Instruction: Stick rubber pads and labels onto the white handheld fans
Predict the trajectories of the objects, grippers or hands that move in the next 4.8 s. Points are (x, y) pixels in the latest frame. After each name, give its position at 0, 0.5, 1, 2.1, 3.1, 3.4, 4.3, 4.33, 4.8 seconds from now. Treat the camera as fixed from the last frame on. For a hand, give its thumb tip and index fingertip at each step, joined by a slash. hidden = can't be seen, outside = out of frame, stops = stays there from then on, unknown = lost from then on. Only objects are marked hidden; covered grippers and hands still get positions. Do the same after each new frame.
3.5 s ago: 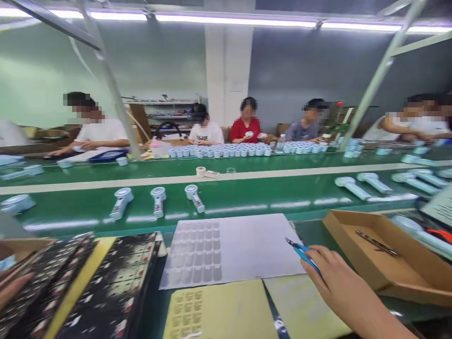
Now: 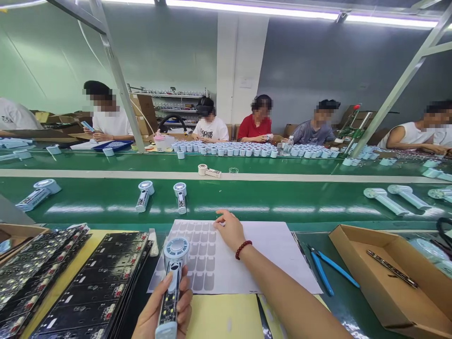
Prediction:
pale blue-white handheld fan: hidden (184, 288) (179, 296) hidden (166, 330) (165, 329) (203, 279) (205, 278) (198, 211)
right hand: (213, 219)/(214, 214) (192, 333)/(197, 283) (185, 334)/(193, 286) outside/(197, 274) outside outside (206, 311)/(212, 316) (208, 308)/(212, 315) (227, 247)/(227, 230)

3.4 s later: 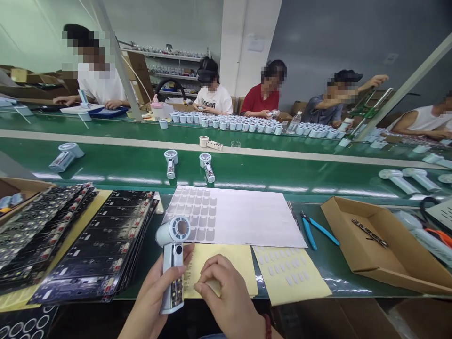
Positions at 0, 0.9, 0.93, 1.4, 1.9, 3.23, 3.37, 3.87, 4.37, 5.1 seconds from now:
pale blue-white handheld fan: (173, 261) (199, 232) (200, 232) (194, 178) (199, 163) (235, 170) stops
pale blue-white handheld fan: (207, 167) (207, 167) (207, 167) (207, 167) (207, 167) (172, 251) (175, 246) (178, 247) (177, 245) (183, 241)
grey rubber pad: hidden hidden hidden hidden hidden hidden (196, 262) (181, 270) (181, 267) hidden
left hand: (190, 261)/(187, 246) (196, 220)/(199, 215) (196, 220)/(200, 214) (203, 175)/(204, 173) (214, 158)/(207, 155) (178, 242)/(183, 237) (180, 237)/(185, 231) (184, 230)/(185, 232) (183, 231)/(185, 233) unknown
right hand: (200, 285)/(200, 290) (208, 251)/(212, 255) (209, 250)/(213, 254) (226, 208)/(227, 195) (216, 204)/(210, 191) (210, 217)/(215, 202) (200, 253)/(211, 225) (184, 269)/(201, 242) (184, 264)/(198, 242) (196, 243)/(198, 250)

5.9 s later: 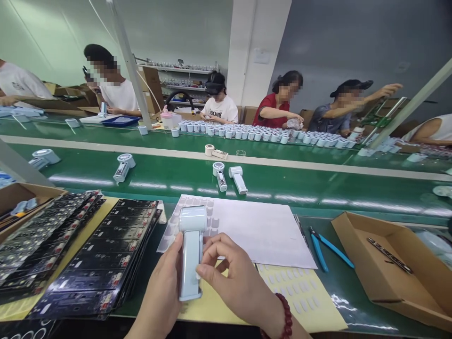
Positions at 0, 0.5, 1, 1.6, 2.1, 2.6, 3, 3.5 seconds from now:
pale blue-white handheld fan: (191, 251) (207, 235) (205, 183) (214, 173) stops
pale blue-white handheld fan: (220, 175) (220, 175) (220, 175) (220, 175) (231, 169) (190, 256) (184, 262) (182, 264)
grey rubber pad: hidden hidden hidden hidden hidden (233, 218) (184, 310) (180, 297)
left hand: (184, 232)/(194, 231) (200, 223)/(206, 218) (215, 187)/(211, 183) (226, 166)/(221, 166) (239, 171)/(239, 174) (202, 254)/(202, 250) (192, 253)/(191, 255) (189, 252)/(189, 255)
right hand: (199, 269)/(203, 275) (211, 254)/(213, 259) (226, 228)/(222, 210) (219, 229)/(214, 209) (220, 223)/(219, 205) (239, 215)/(247, 199) (196, 308)/(204, 257) (188, 299)/(196, 252)

